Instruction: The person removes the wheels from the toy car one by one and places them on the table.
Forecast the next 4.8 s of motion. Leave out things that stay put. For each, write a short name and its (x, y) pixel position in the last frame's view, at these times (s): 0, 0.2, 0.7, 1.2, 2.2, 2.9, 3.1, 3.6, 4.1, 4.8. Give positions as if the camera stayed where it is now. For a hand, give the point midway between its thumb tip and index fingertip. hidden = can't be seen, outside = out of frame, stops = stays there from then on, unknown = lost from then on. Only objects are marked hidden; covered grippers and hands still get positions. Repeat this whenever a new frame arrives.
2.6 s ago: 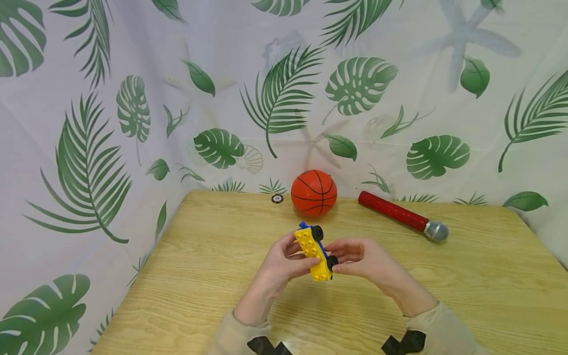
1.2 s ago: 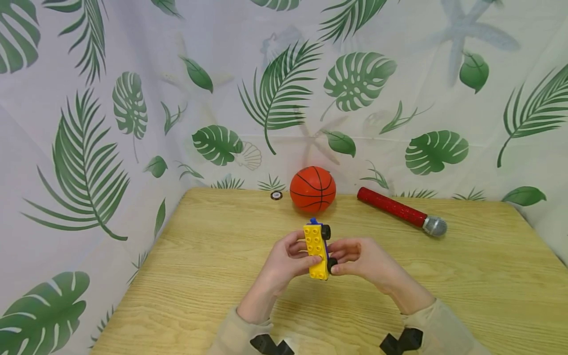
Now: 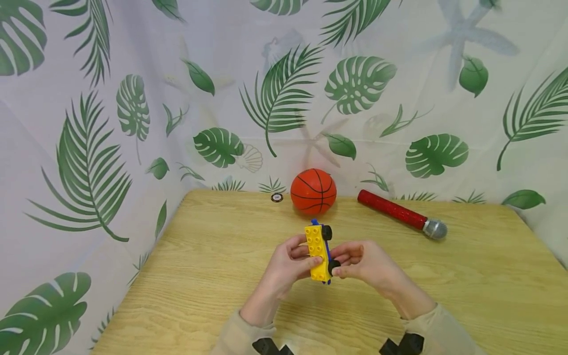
yellow and blue toy car body: (318, 252) (318, 253) (318, 251) (321, 249) (321, 250) (310, 240) (308, 238) (309, 238) (305, 237) (303, 237)
black toy wheel: (334, 267) (334, 268) (333, 265) (337, 263) (349, 258) (371, 244) (380, 239) (393, 235) (401, 240) (401, 249)
black toy wheel: (327, 233) (326, 233) (326, 231) (329, 229) (329, 229) (315, 220) (312, 218) (313, 219) (308, 218) (306, 218)
left hand: (326, 240) (326, 241) (325, 239) (328, 237) (328, 236) (313, 229) (312, 227) (313, 228) (308, 227) (306, 227)
right hand: (334, 256) (333, 256) (333, 253) (337, 253) (346, 246) (366, 234) (378, 229) (388, 225) (394, 232) (397, 240)

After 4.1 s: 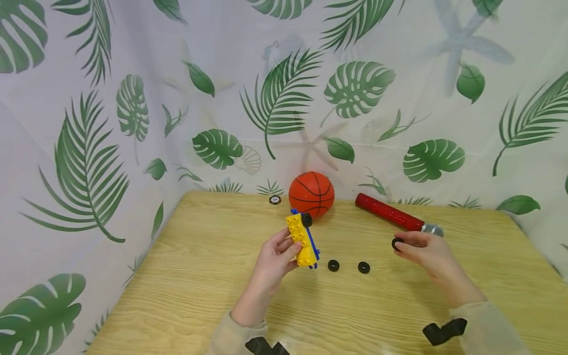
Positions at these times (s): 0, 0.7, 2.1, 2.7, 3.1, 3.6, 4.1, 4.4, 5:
black toy wheel: (398, 244) (398, 252) (395, 267) (376, 269) (375, 269) (390, 270) stops
black toy wheel: (306, 220) (304, 220) hidden (300, 218) (300, 218) (299, 219) (311, 224) (311, 225) (317, 229)
right hand: (391, 235) (394, 243) (396, 259) (389, 259) (376, 261) (389, 261) (388, 243) (381, 233) (364, 227)

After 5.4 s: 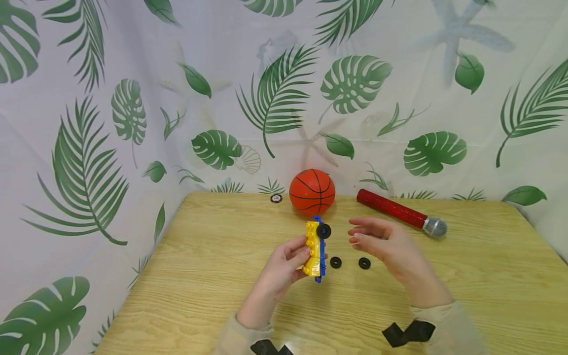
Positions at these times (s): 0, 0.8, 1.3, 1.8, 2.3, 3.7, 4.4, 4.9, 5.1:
yellow and blue toy car body: (315, 249) (326, 258) (328, 260) (329, 262) (327, 261) (326, 258) (314, 249) (311, 247) (308, 246)
black toy wheel: (324, 231) (337, 242) (340, 243) (342, 247) (342, 249) (341, 248) (367, 236) (394, 236) (399, 237)
left hand: (318, 237) (328, 244) (330, 245) (336, 248) (338, 249) (333, 245) (320, 238) (317, 236) (314, 235)
right hand: (355, 224) (341, 230) (342, 235) (343, 239) (342, 240) (342, 242) (363, 227) (386, 226) (391, 227)

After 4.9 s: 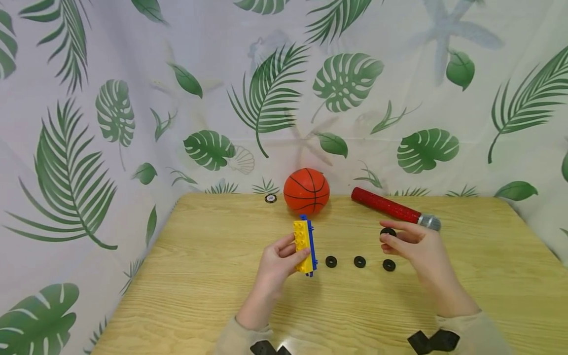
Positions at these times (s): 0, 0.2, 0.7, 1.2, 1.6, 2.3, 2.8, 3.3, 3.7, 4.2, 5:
yellow and blue toy car body: (305, 247) (302, 246) (298, 245) (297, 245) (293, 244) (289, 242) (291, 244) (292, 244) (293, 243) (294, 245) (301, 247)
black toy wheel: (388, 235) (393, 235) (404, 237) (412, 244) (416, 252) (416, 261) (416, 265) stops
left hand: (311, 235) (309, 235) (304, 234) (303, 234) (299, 233) (295, 232) (298, 232) (298, 233) (298, 231) (300, 233) (305, 236)
right hand: (380, 224) (385, 225) (397, 228) (407, 237) (411, 248) (413, 255) (413, 259) (414, 259) (417, 255) (400, 232) (372, 227)

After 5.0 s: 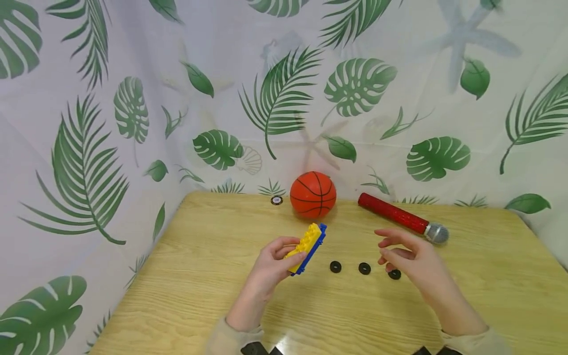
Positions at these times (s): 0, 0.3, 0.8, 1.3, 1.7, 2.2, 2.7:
yellow and blue toy car body: (307, 249) (307, 250) (318, 256) (321, 257) (327, 265) (327, 282) (329, 288)
left hand: (311, 239) (312, 241) (321, 248) (315, 246) (317, 255) (319, 270) (321, 277)
right hand: (379, 233) (370, 233) (339, 240) (345, 247) (349, 256) (350, 274) (351, 282)

